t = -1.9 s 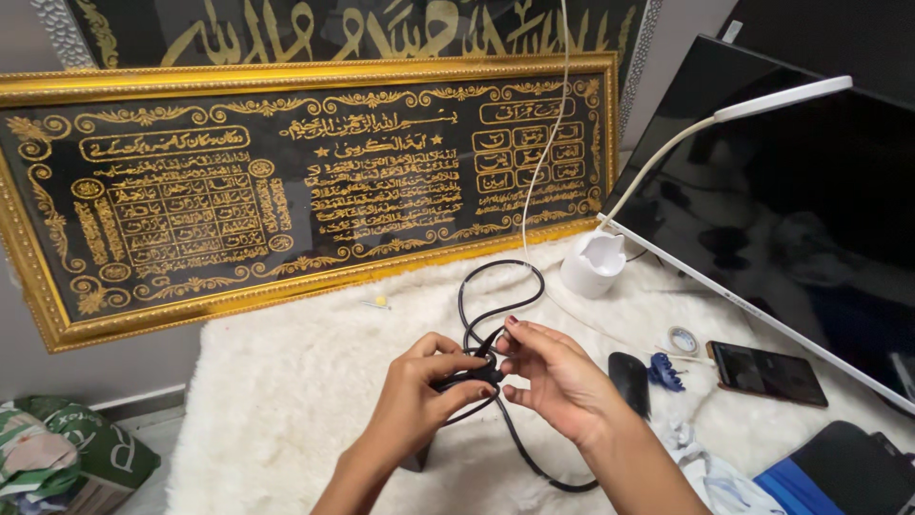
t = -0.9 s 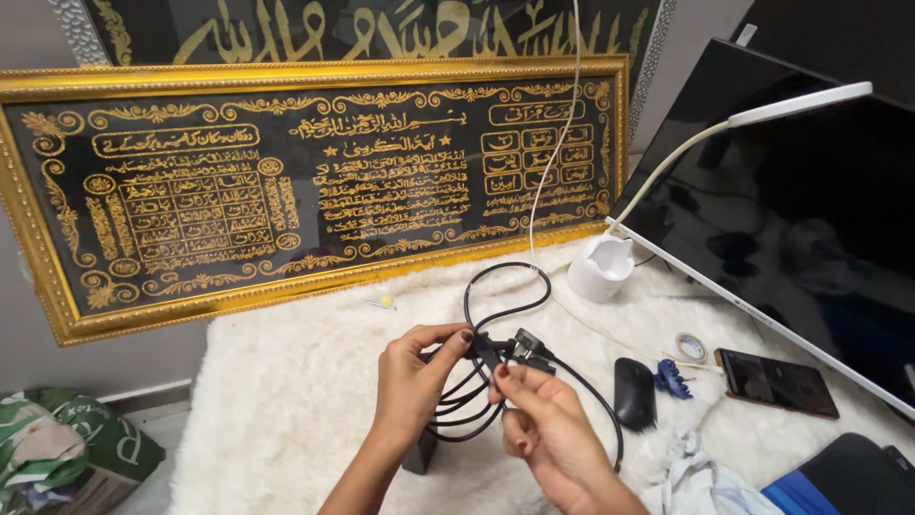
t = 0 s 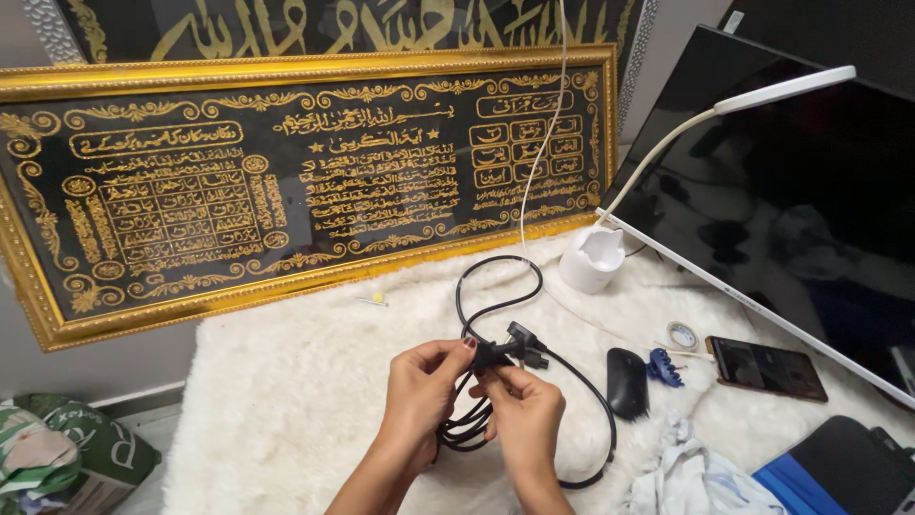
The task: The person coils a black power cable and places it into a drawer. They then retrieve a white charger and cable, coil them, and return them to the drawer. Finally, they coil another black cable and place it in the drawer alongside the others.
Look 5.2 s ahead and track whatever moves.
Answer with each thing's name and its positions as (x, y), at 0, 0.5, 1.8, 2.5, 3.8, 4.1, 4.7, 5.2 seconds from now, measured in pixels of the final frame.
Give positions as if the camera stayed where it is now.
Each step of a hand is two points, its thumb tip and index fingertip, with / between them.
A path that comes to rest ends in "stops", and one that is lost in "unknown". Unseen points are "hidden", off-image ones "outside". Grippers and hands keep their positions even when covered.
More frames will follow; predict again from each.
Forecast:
black laptop adapter with coiled cable: (463, 405) (457, 405) (405, 405) (518, 417) (400, 501) (431, 479) (412, 468) (433, 499)
left hand: (467, 344)/(477, 353) (463, 352)/(466, 361) (369, 343)/(382, 359) (461, 341)/(478, 347) (351, 479)/(319, 434) (391, 480)/(366, 433) (372, 480)/(350, 432) (380, 508)/(366, 458)
right hand: (485, 369)/(477, 372) (496, 377)/(481, 390) (421, 450)/(454, 364) (496, 484)/(484, 419) outside (505, 460)/(498, 457) (467, 458)/(446, 455) (474, 464)/(470, 417)

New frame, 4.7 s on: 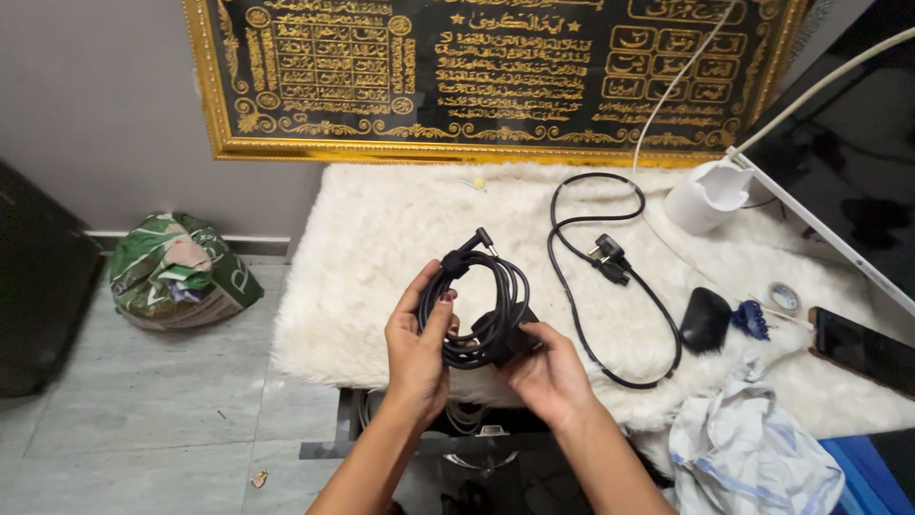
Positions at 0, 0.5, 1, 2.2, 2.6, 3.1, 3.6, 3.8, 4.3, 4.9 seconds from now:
black laptop adapter with coiled cable: (482, 312) (497, 335) (501, 341) (497, 398) (490, 387) (529, 394) (574, 455) (574, 475) (484, 486) (444, 487)
dark drawer with metal handle: (469, 431) (469, 431) (469, 431) (469, 431) (469, 431) (470, 425) (490, 489) (496, 506) stops
left hand: (453, 300)/(441, 264) (455, 324)/(450, 285) (468, 331)/(458, 287) (483, 362)/(481, 353) (476, 351)/(468, 336) (422, 444)/(413, 440) outside outside (470, 456)/(470, 460) (440, 441)/(440, 430)
right hand: (527, 325)/(509, 319) (539, 314)/(539, 291) (520, 323)/(535, 282) (503, 365)/(507, 333) (497, 369)/(494, 334) (542, 382)/(537, 353) (588, 444)/(585, 414) (587, 458)/(581, 424) (500, 466)/(506, 441) (462, 460)/(463, 445)

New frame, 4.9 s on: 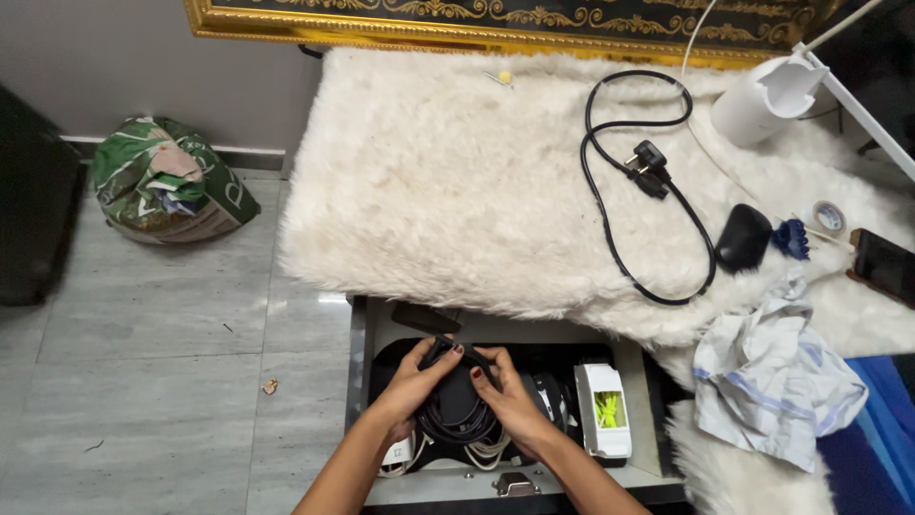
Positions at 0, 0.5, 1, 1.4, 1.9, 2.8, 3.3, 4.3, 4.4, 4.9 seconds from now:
black laptop adapter with coiled cable: (457, 395) (394, 378) (359, 371) (345, 374) (360, 369) (414, 437) (412, 444) (399, 466) stops
white charger with cable: (399, 448) (399, 448) (399, 448) (375, 441) (375, 439) (532, 418) (484, 433) (462, 463) (447, 472) (421, 467)
left hand: (455, 352)/(453, 344) (401, 330)/(399, 330) (369, 322)/(372, 324) (349, 324)/(355, 330) (378, 320)/(370, 316) (447, 410)/(430, 390) (423, 407)/(410, 385) (412, 357)/(412, 349) (425, 351)/(425, 362) (423, 390)/(431, 389)
right hand: (475, 371)/(474, 358) (442, 393)/(441, 371) (400, 462)/(393, 383) (395, 446)/(403, 396) (399, 437)/(414, 377) (561, 426)/(566, 378) (507, 418)/(508, 364) (480, 436)/(473, 381) (468, 438)/(459, 386) (447, 423)/(447, 379)

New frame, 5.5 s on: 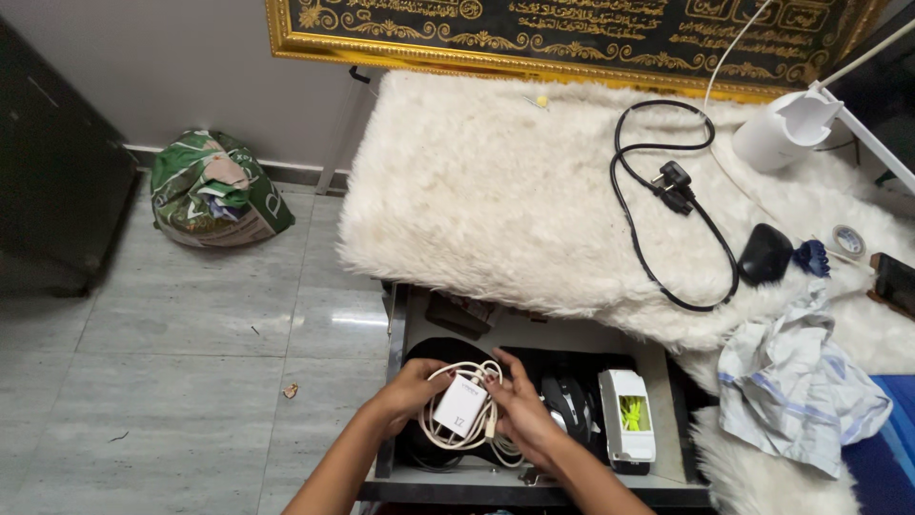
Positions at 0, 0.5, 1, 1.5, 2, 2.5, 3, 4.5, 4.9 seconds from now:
white charger with cable: (460, 405) (460, 395) (463, 393) (467, 390) (475, 381) (465, 372) (472, 369) (461, 373) (461, 375)
left hand: (453, 377)/(459, 375) (460, 357)/(469, 369) (462, 349)/(462, 357) (467, 355)/(476, 341) (485, 365)/(485, 348) (474, 357)/(476, 344) (480, 358)/(483, 342) (464, 361)/(476, 341) (464, 370)/(478, 346)
right hand: (491, 380)/(486, 358) (494, 372)/(490, 353) (487, 372)/(490, 354) (504, 364)/(500, 354) (507, 352)/(501, 341) (499, 344)/(497, 327) (504, 336)/(494, 335) (493, 340)/(487, 330) (504, 332)/(493, 336)

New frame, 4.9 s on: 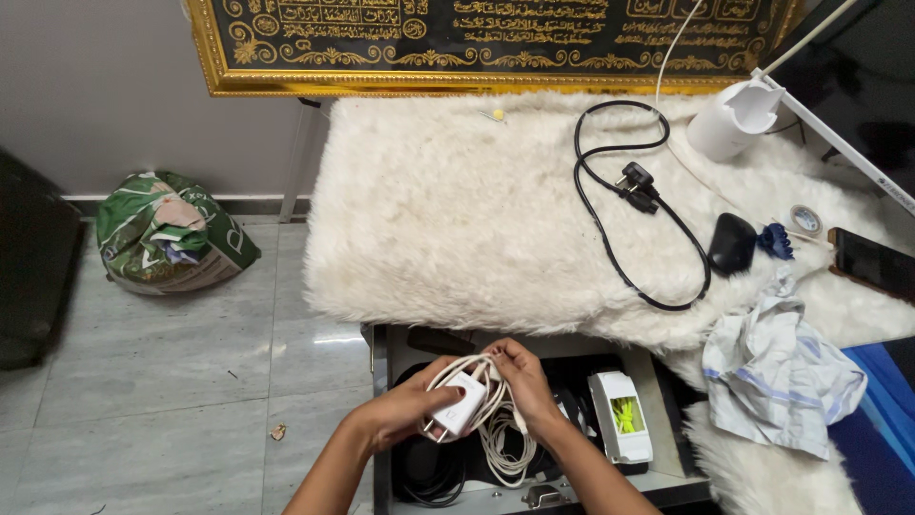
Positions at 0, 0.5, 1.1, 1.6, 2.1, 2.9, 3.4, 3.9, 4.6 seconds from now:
white charger with cable: (459, 402) (456, 408) (455, 403) (455, 386) (456, 386) (436, 457) (431, 465) stops
left hand: (462, 399)/(472, 370) (456, 400)/(469, 374) (455, 393)/(471, 367) (454, 379)/(454, 348) (454, 382)/(450, 347) (416, 430)/(411, 421) (420, 429)/(425, 424) (423, 417)/(426, 414) (424, 414)/(426, 411)
right hand: (496, 350)/(485, 356) (481, 373)/(478, 367) (489, 353)/(481, 350) (490, 372)/(482, 359) (484, 372)/(482, 358) (449, 453)/(460, 432) (449, 452)/(454, 441) (461, 445)/(458, 442) (458, 452)/(455, 444)

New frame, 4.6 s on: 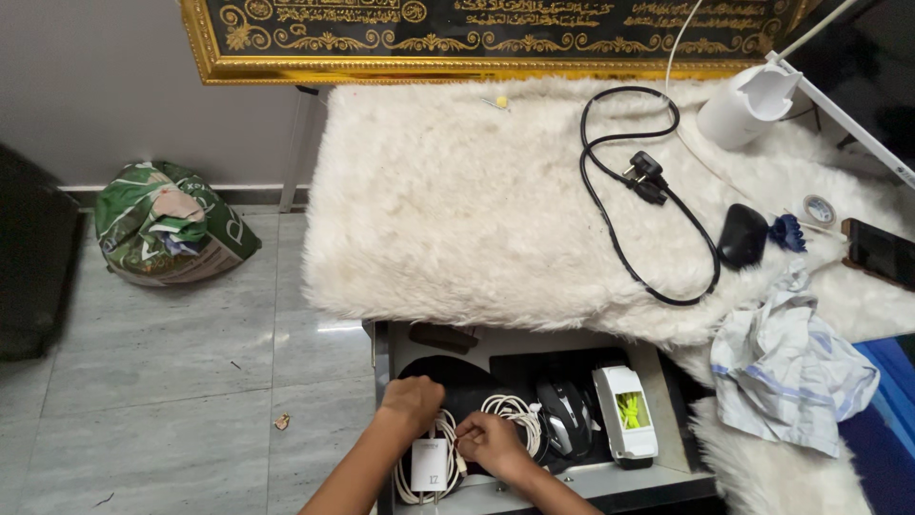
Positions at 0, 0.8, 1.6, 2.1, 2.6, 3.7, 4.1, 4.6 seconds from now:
black power cord with plug: (646, 182) (646, 182) (646, 182) (666, 164) (677, 123) (577, 111) (563, 125) (576, 163)
white charger with cable: (429, 462) (434, 437) hidden hidden hidden hidden hidden hidden
left hand: (425, 409)/(428, 406) (471, 283)/(485, 260) (556, 249)/(566, 239) (640, 195)/(648, 144) (645, 152)/(647, 129) (522, 30)/outside (498, 69)/(436, 1) (497, 127)/(460, 75)
right hand: (460, 447)/(457, 438) (549, 298)/(553, 283) (617, 219)/(617, 208) (655, 190)/(662, 177) (673, 134)/(685, 124) (559, 208)/(567, 149) (559, 209)/(558, 178) (566, 225)/(586, 211)

